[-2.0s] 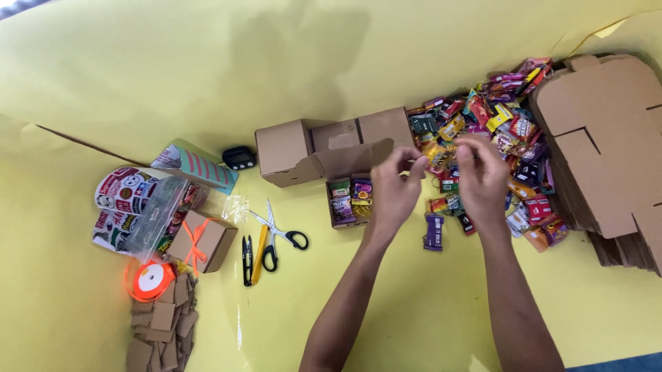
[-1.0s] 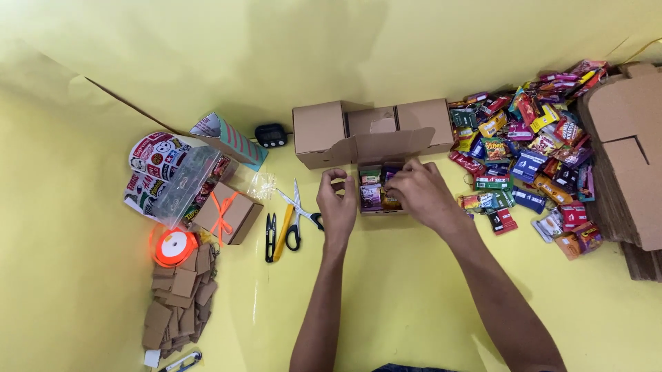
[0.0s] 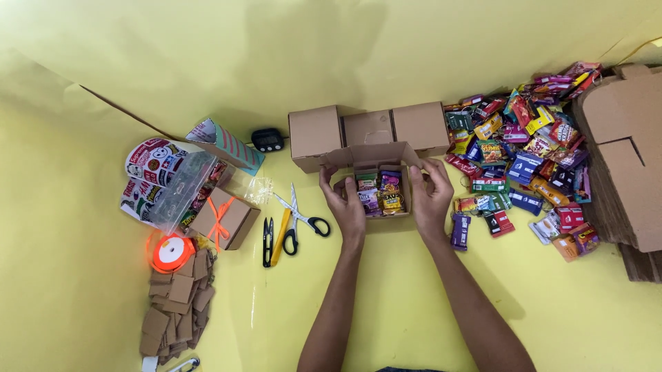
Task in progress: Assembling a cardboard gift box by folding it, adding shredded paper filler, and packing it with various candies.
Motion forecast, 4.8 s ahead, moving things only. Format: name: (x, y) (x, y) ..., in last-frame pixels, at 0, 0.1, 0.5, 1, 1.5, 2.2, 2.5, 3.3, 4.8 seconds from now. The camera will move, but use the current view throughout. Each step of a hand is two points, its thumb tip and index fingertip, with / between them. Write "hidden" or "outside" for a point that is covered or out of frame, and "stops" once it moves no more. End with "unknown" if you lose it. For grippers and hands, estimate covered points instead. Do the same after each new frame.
cardboard box filled with candies: (380, 189) (378, 188) (380, 189) (381, 189) (380, 189) (382, 193) (375, 192) (391, 179) (389, 179)
left hand: (349, 181)/(325, 167) (349, 180)/(327, 164) (350, 184)/(336, 173) (344, 185)/(356, 183) (344, 182)/(362, 186) (350, 184)/(354, 185) (335, 196)/(348, 179) (365, 204)/(360, 162) (373, 196)/(366, 167)
right hand: (415, 168)/(414, 155) (411, 171)/(412, 159) (414, 175)/(409, 164) (417, 177)/(405, 167) (421, 177)/(404, 172) (438, 179)/(427, 173) (423, 193)/(393, 164) (422, 215)/(415, 162) (395, 195)/(409, 166)

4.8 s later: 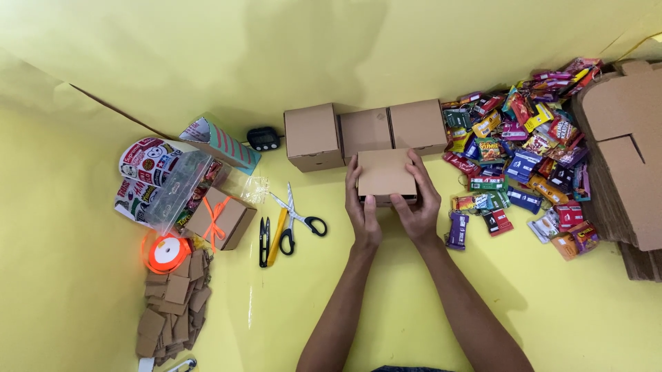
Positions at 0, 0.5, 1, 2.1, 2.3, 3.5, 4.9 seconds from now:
cardboard box filled with candies: (386, 178) (384, 177) (383, 177) (378, 150) (368, 129) (358, 130) (378, 131)
left hand: (369, 195)/(362, 166) (369, 192)/(362, 169) (367, 191)/(361, 169) (330, 190)/(320, 165) (284, 165)/(274, 149) (291, 156)/(285, 147) (545, 198)/(550, 186)
right hand: (391, 195)/(405, 165) (389, 194)/(403, 166) (390, 194)/(397, 172) (386, 153)/(412, 121) (375, 128)/(400, 97) (360, 139)/(378, 107) (573, 144)/(564, 141)

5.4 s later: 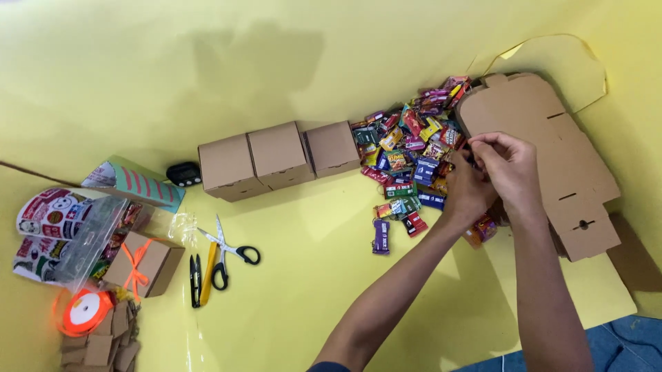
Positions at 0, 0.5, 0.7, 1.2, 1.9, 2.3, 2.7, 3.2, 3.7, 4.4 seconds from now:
foldable cardboard box blank: (543, 155) (546, 159) (537, 155) (465, 152) (288, 194) (291, 204) (291, 217) (293, 223) (282, 223) (297, 223)
left hand: (502, 175)/(471, 157) (484, 171)/(481, 166) (510, 167)/(504, 158) (425, 165)/(422, 146) (262, 206)/(247, 181) (261, 214)/(260, 194) (251, 223)/(273, 198) (259, 230)/(265, 218) (240, 227)/(244, 224) (261, 259)/(262, 216)
right hand: (477, 144)/(470, 140) (490, 147)/(482, 145) (512, 144)/(507, 135) (471, 147)/(520, 112) (322, 177)/(320, 161) (322, 185)/(308, 175) (319, 191)/(309, 196) (322, 203)/(306, 207) (329, 254)/(307, 193) (336, 256)/(325, 182)

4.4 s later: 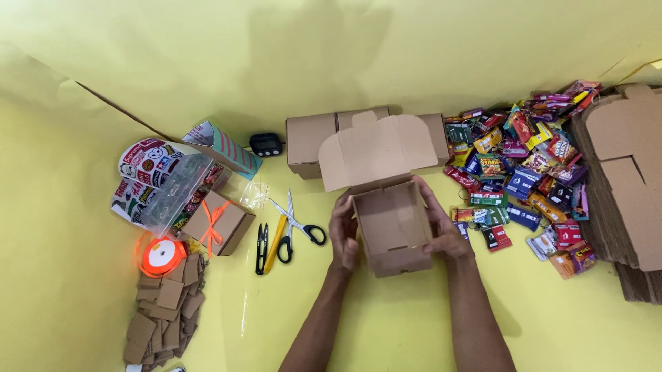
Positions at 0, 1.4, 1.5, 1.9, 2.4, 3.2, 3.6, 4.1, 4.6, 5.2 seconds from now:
foldable cardboard box blank: (390, 215) (385, 210) (385, 208) (386, 197) (390, 194) (394, 197) (380, 195) (387, 198) (381, 198) (380, 196)
left hand: (351, 245)/(354, 201) (362, 225)/(348, 191) (363, 226)/(349, 192) (368, 234)/(358, 200) (388, 225)/(366, 207) (382, 216)/(351, 183) (371, 218)/(359, 186) (370, 219)/(360, 201) (370, 217)/(361, 194) (367, 216)/(363, 202)
right hand: (425, 258)/(420, 177) (423, 238)/(420, 217) (418, 238)/(416, 216) (415, 204)/(425, 221) (421, 200)/(428, 218) (410, 207)/(427, 174) (399, 211)/(408, 175) (395, 201)/(398, 185) (394, 201)/(394, 184) (387, 207)/(390, 182)

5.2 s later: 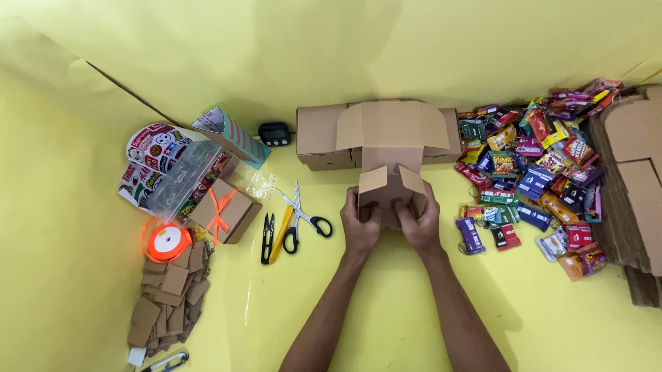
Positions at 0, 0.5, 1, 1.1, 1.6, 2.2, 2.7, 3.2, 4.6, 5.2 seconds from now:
black-handled scissors: hidden hidden hidden hidden hidden hidden hidden hidden (305, 212) (378, 205)
folded yellow paper strip: hidden hidden hidden hidden hidden hidden hidden hidden (275, 208) (335, 189)
left hand: (377, 210)/(373, 196) (379, 200)/(374, 191) (380, 206)/(364, 175) (379, 209)/(371, 176) (354, 204)/(360, 183) (361, 196)/(360, 181) (367, 197)/(355, 175) (360, 198)/(356, 181) (277, 214)/(272, 208) (331, 191)/(342, 189)
right hand: (398, 202)/(402, 177) (392, 213)/(417, 171) (408, 208)/(429, 192) (411, 208)/(430, 193) (413, 208)/(414, 175) (415, 192)/(416, 175) (420, 191)/(421, 176) (422, 199)/(421, 187) (303, 232)/(313, 229) (391, 204)/(375, 199)

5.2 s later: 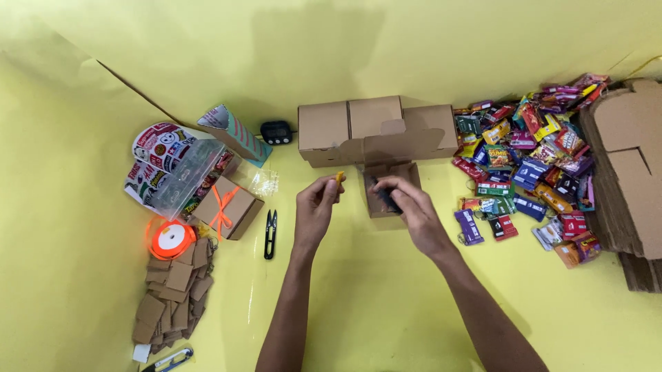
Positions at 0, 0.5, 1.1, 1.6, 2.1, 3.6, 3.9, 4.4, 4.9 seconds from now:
black-handled scissors: (381, 192) (402, 174) (391, 192) (389, 195) (390, 197) (393, 210) (391, 213) stops
folded yellow paper strip: (338, 179) (376, 178) (370, 175) (370, 178) (367, 185) (380, 195) stops
left hand: (334, 181)/(344, 179) (372, 183)/(379, 181) (368, 173)/(376, 179) (369, 178)/(377, 184) (373, 185)/(380, 191) (380, 196)/(387, 200) (377, 199)/(381, 210) (374, 204)/(376, 215) (371, 201)/(378, 208)
right hand: (393, 191)/(378, 187) (390, 193)/(397, 164) (383, 218)/(388, 187) (387, 223)/(383, 197) (392, 226)/(388, 206) (395, 234)/(388, 211) (391, 235)/(386, 223) (388, 241)/(384, 229) (385, 236)/(383, 225)

